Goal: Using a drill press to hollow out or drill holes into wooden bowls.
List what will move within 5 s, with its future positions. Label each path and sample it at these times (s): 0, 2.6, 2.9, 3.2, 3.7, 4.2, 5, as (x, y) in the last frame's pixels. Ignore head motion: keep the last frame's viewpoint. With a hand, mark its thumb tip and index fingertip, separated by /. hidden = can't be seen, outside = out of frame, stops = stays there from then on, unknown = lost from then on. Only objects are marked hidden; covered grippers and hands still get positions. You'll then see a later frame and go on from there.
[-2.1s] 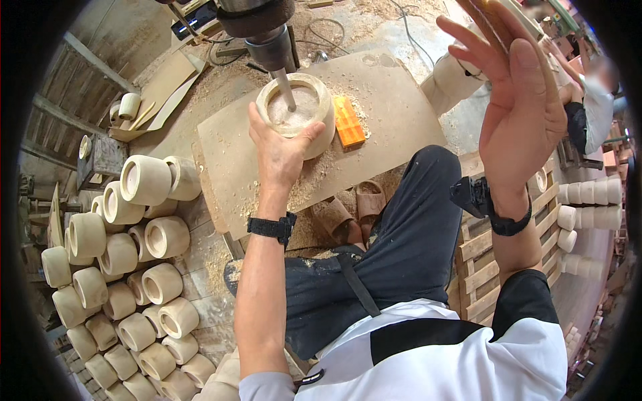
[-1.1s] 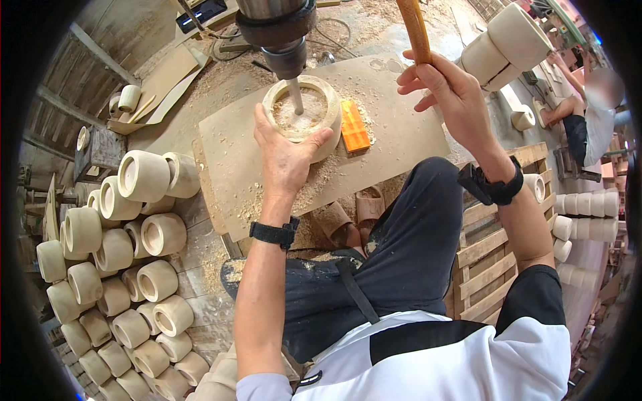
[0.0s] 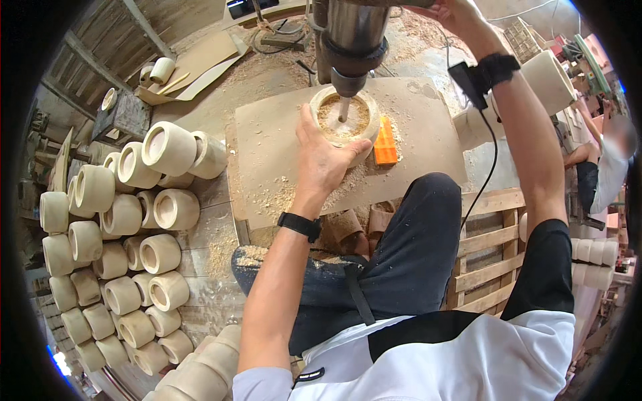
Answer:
round wooden bowl: (344, 122) (345, 120) (338, 123) (346, 122) (370, 222) (201, 338) outside
drill press feed lever: (419, 4) (569, 33) hidden hidden hidden hidden hidden
left hand: (367, 145)/(307, 106) (363, 142)/(314, 103) (365, 150)/(308, 103) (369, 156)/(314, 103) (316, 220)/(352, 211) (246, 385)/(180, 380) unknown
right hand: outside (579, 116)/(575, 91) unknown

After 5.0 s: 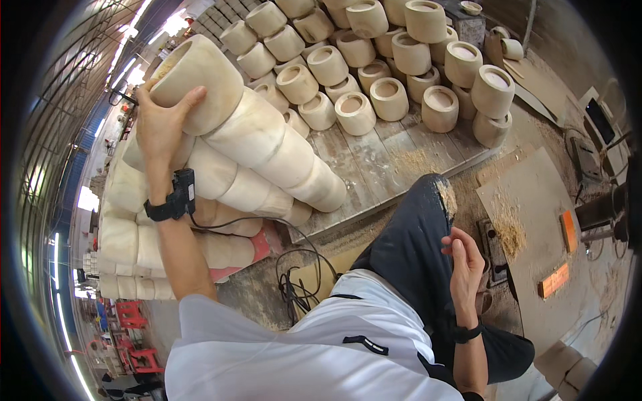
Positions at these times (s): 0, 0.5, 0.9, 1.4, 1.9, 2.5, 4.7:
round wooden bowl: (355, 113) (355, 113) (353, 109) (357, 118) (427, 122) (513, 162) (568, 244)
left hand: (200, 88)/(155, 82) (203, 82)/(160, 63) (371, 116)/(347, 105) (357, 126)/(342, 117) (401, 139)/(394, 119) (483, 176)/(490, 149) (558, 267)/(569, 206)
right hand: (457, 241)/(451, 230) (456, 249)/(451, 239) (476, 279)/(472, 271) (477, 298)/(475, 290) (490, 284)/(498, 275) (468, 235)/(468, 227) unknown

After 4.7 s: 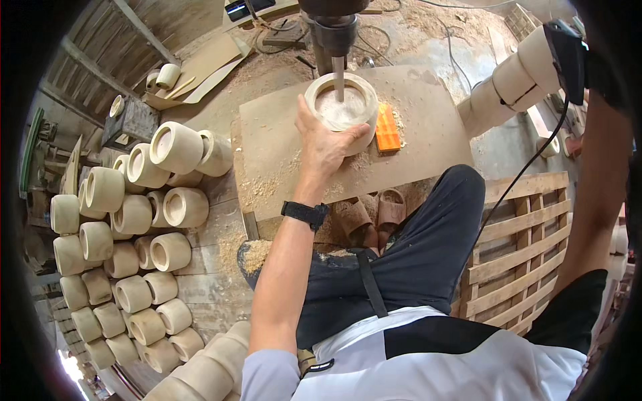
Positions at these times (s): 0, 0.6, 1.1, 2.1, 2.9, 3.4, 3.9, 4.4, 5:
round wooden bowl: (341, 110) (293, 124) (337, 112) (337, 112) (338, 112) stops
drill press feed lever: hidden hidden hidden (510, 50) (479, 44) (456, 43) (436, 35) (417, 10) hidden
left hand: (366, 128)/(300, 96) (335, 131)/(270, 105) (363, 129)/(297, 96) (364, 127)/(305, 94) stops

